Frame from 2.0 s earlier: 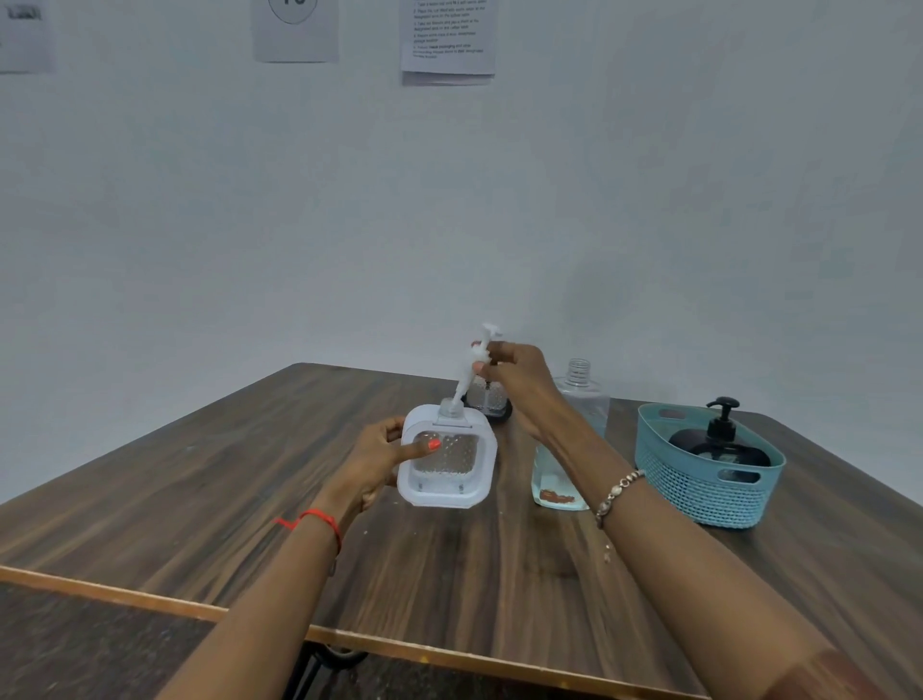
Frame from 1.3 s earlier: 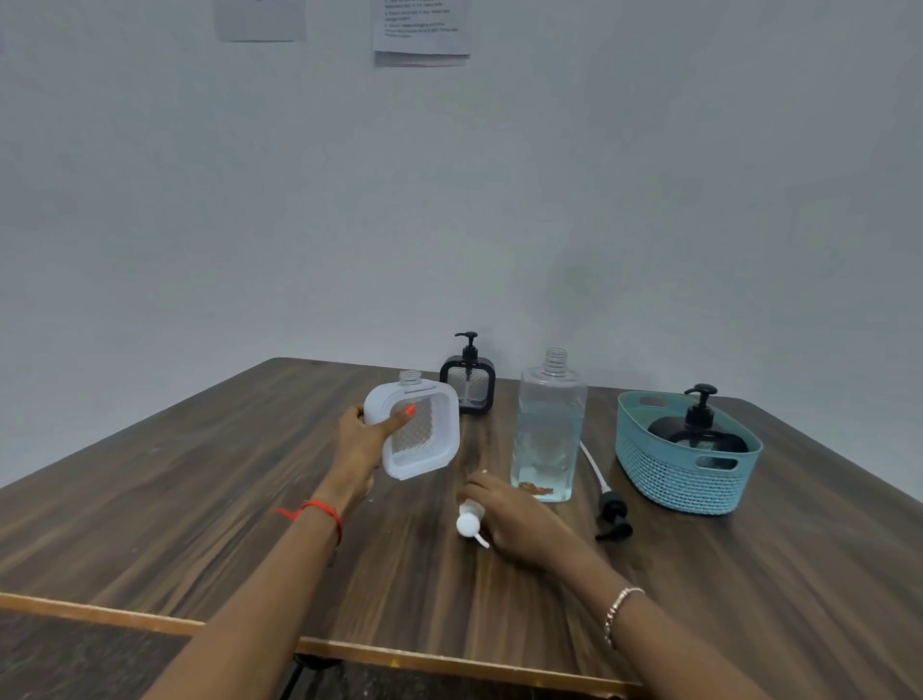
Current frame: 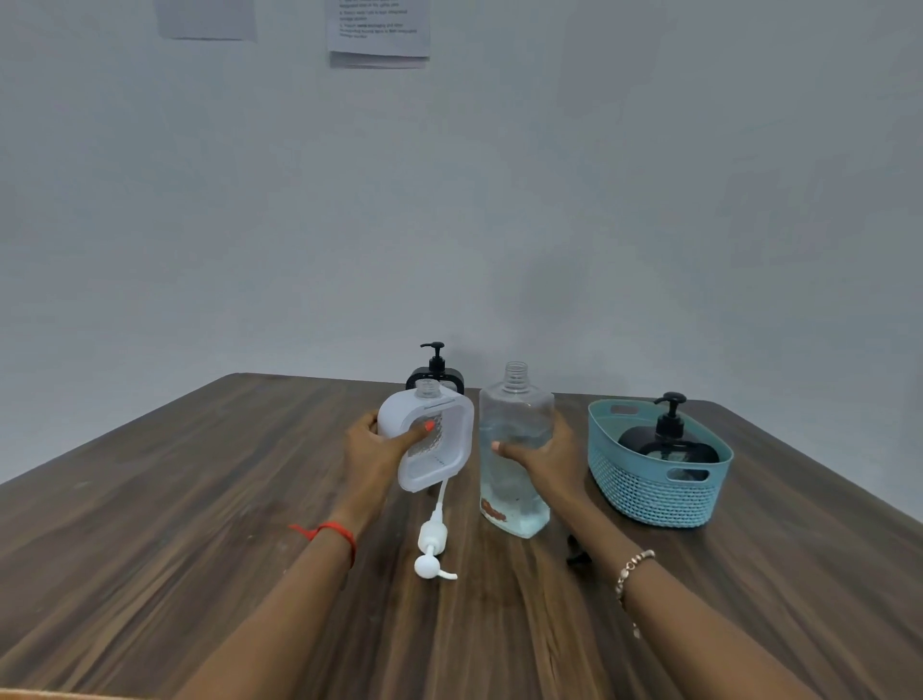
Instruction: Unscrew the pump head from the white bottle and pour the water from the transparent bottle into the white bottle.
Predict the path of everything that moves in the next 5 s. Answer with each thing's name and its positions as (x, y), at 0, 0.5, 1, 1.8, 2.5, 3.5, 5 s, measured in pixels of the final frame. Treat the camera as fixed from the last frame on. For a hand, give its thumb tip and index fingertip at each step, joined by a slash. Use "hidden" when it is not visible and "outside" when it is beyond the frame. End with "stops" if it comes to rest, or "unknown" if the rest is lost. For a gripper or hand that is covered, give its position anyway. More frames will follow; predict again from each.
white square dispenser bottle: (428, 436) (429, 434) (437, 437) (455, 456) (456, 459) (454, 467) (456, 474)
tall transparent bottle: (515, 453) (528, 421) (548, 426) (578, 432) (583, 432) stops
left hand: (432, 424)/(407, 414) (437, 426)/(398, 415) (450, 440)/(414, 425) (468, 456)/(427, 435) (471, 460)/(430, 441) (470, 464)/(425, 445) (473, 468)/(428, 448)
right hand: (494, 445)/(524, 412) (506, 429)/(516, 365) (534, 439)/(525, 372) (554, 442)/(532, 380) stops

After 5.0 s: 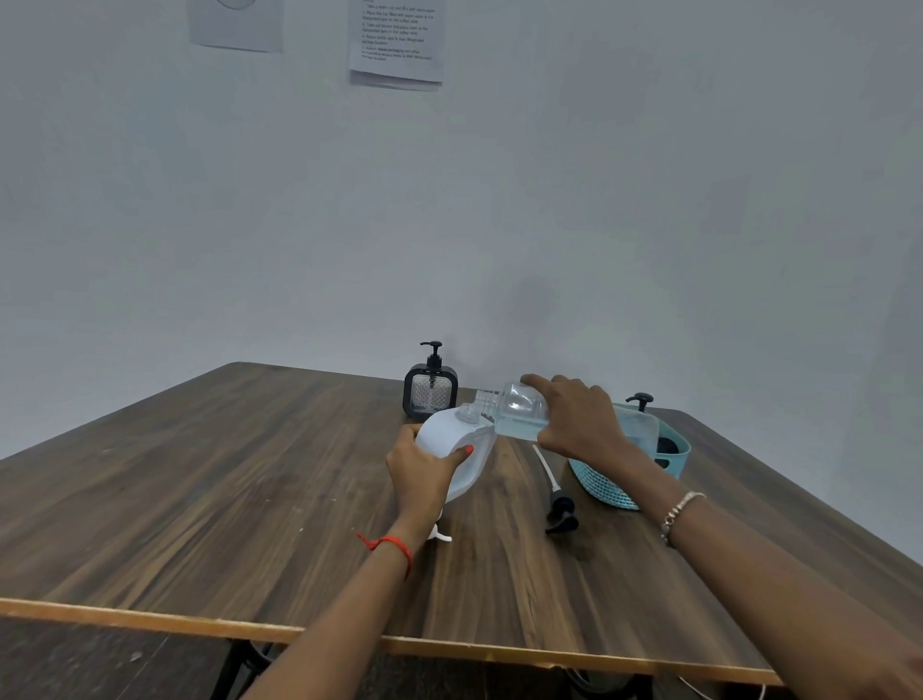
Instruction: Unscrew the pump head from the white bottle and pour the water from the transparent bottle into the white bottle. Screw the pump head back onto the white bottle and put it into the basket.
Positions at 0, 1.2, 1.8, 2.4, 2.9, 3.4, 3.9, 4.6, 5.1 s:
white square dispenser bottle: (456, 450) (452, 455) (452, 454) (451, 450) (431, 443) (406, 443) (398, 433) (416, 423) (444, 418)
white pump head: (437, 530) (437, 530) (437, 530) (437, 530) (437, 530) (437, 530) (432, 505) (467, 283) (452, 332)
tall transparent bottle: (568, 419) (564, 420) (563, 418) (564, 421) (528, 426) (501, 437) (508, 444) stops
left hand: (471, 445)/(432, 427) (467, 449)/(427, 432) (466, 447)/(427, 432) (467, 441)/(429, 430) (442, 430)/(406, 422) (415, 429)/(384, 421) (406, 417)/(376, 408) (419, 410)/(396, 393) (436, 399)/(429, 382)
right hand: (540, 423)/(522, 373) (536, 423)/(514, 375) (534, 422)/(514, 374) (544, 431)/(520, 374) (512, 430)/(524, 385) (499, 441)/(506, 397) (436, 509)/(413, 502) (452, 302)/(453, 289) (421, 362)/(450, 357)

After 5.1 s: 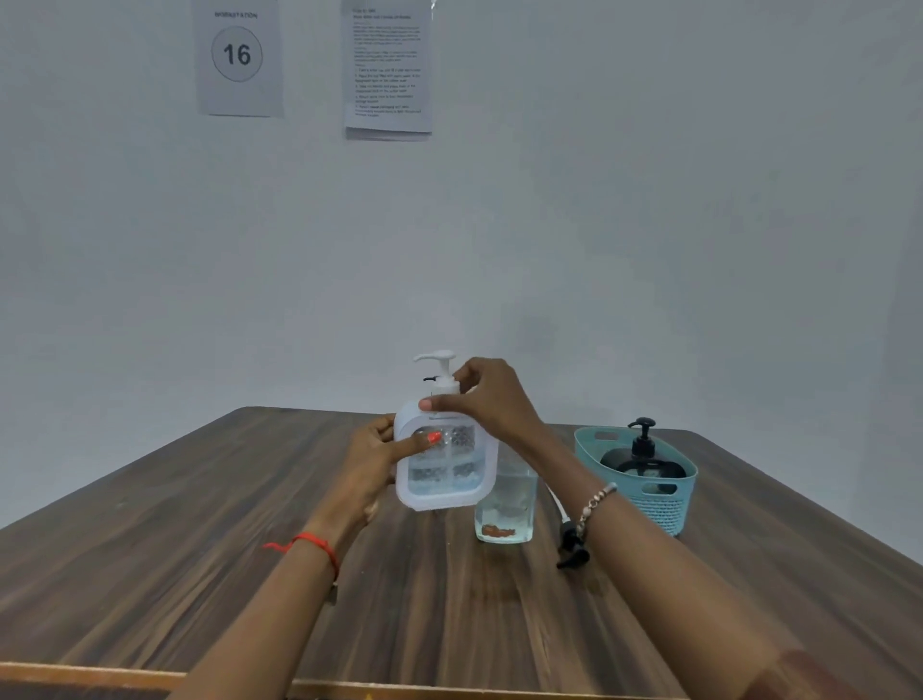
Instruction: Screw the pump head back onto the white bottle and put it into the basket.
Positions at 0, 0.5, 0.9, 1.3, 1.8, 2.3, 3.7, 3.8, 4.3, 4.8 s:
white square dispenser bottle: (446, 456) (458, 452) (465, 454) (473, 461) (478, 463) (487, 467) (633, 368) (632, 377) (621, 429) (623, 443)
white pump head: (443, 378) (462, 373) (460, 380) (479, 381) (484, 384) (491, 386) (646, 318) (642, 329) (627, 389) (629, 413)
left hand: (437, 438)/(430, 421) (448, 437)/(441, 412) (452, 437)/(450, 415) (461, 448)/(457, 421) (466, 448)/(463, 422) (480, 451)/(472, 430) (622, 350)/(620, 340) (619, 358)/(616, 348) (611, 417)/(606, 405) (606, 442)/(599, 442)
right hand: (420, 403)/(448, 396) (447, 395)/(454, 367) (471, 395)/(476, 401) (448, 400)/(474, 392) (457, 406)/(464, 396) (462, 391)/(487, 407) (653, 364)/(666, 329) (650, 373)/(662, 339) (645, 426)/(644, 404) (652, 442)/(652, 457)

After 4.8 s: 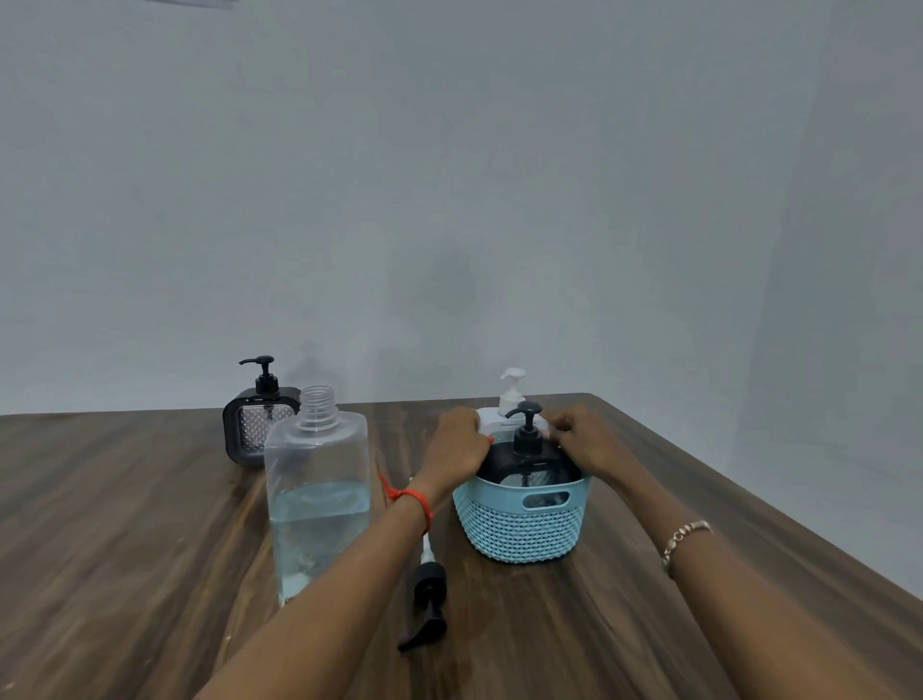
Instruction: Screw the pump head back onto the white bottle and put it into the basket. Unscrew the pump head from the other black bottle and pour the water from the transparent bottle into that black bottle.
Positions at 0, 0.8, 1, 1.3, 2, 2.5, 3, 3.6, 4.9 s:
white square dispenser bottle: (508, 430) (507, 434) (509, 432) (491, 442) stops
white pump head: (512, 393) (512, 407) stops
black square dispenser bottle: (261, 427) (261, 427) (261, 427) (261, 427) (261, 427) (261, 427) (261, 427) (262, 427) (124, 604)
black pump head: (265, 377) (265, 377) (265, 377) (265, 377) (265, 377) (265, 377) (265, 377) (265, 375) (141, 476)
left hand: (483, 434)/(469, 440) (483, 442)/(481, 457) (486, 445)/(485, 457) (483, 401)/(473, 415) (92, 253)/(122, 244) (136, 461)/(136, 451) (220, 439)/(207, 431) (234, 428)/(229, 417) (107, 586)/(109, 537)
right hand: (541, 428)/(542, 449) (561, 440)/(560, 455) (564, 435)/(563, 449) (572, 370)/(559, 348) (218, 240)/(207, 227) (163, 494)/(192, 462) (255, 438)/(310, 414) (273, 432)/(298, 409) (56, 505)/(142, 486)

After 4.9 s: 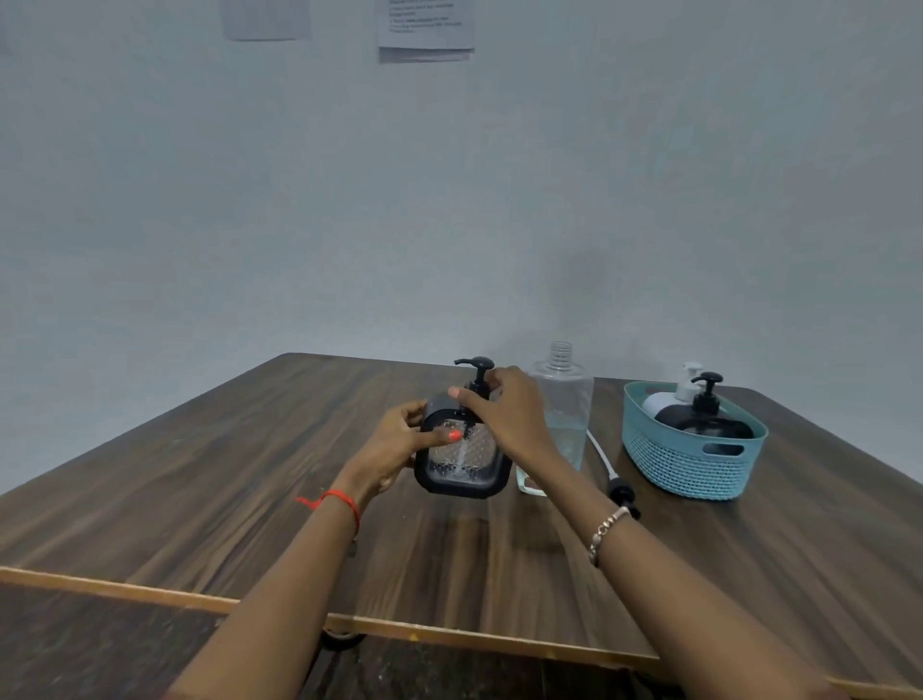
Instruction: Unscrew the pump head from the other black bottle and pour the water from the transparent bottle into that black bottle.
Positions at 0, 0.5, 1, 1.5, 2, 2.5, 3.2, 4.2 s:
tall transparent bottle: (557, 423) (557, 423) (557, 423) (557, 423) (557, 423) (557, 423) (557, 423) (568, 373)
black square dispenser bottle: (463, 449) (457, 459) (459, 454) (457, 452) (442, 467) (392, 434) (451, 407) (462, 398)
black pump head: (479, 380) (466, 385) (467, 379) (463, 378) (477, 346) (470, 459) (459, 512) (459, 512)
left hand: (460, 435)/(451, 413) (446, 450)/(446, 422) (449, 445)/(446, 419) (448, 442)/(445, 415) (428, 452)/(438, 429) (388, 414)/(371, 409) (446, 393)/(429, 382) (469, 385)/(441, 373)
right hand: (450, 386)/(472, 387) (451, 404)/(457, 407) (442, 404)/(465, 403) (442, 401)/(452, 394) (477, 361)/(459, 345) (473, 464)/(456, 443) (570, 376)/(572, 348) (531, 385)/(542, 324)

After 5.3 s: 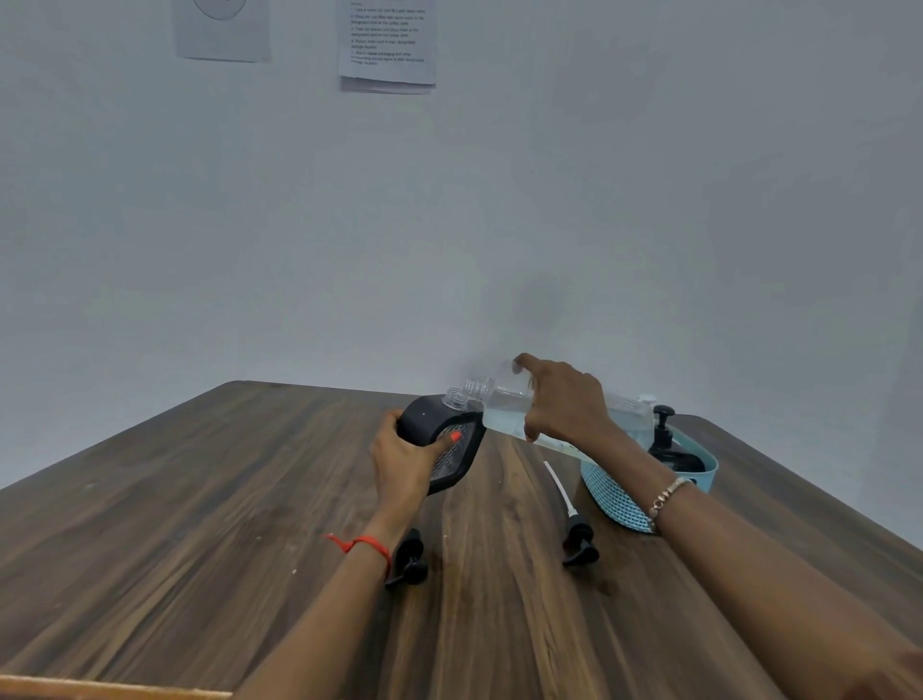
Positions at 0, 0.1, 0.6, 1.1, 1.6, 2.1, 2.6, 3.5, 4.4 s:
black square dispenser bottle: (441, 442) (442, 442) (445, 445) (447, 448) (449, 451) (449, 454) (447, 455) (448, 457) (446, 464)
left hand: (459, 435)/(424, 418) (459, 436)/(424, 420) (461, 439)/(425, 419) (464, 441)/(426, 422) (467, 443)/(429, 425) (466, 449)/(427, 427) (463, 448)/(425, 428) (464, 449)/(426, 429) (463, 457)/(424, 435)

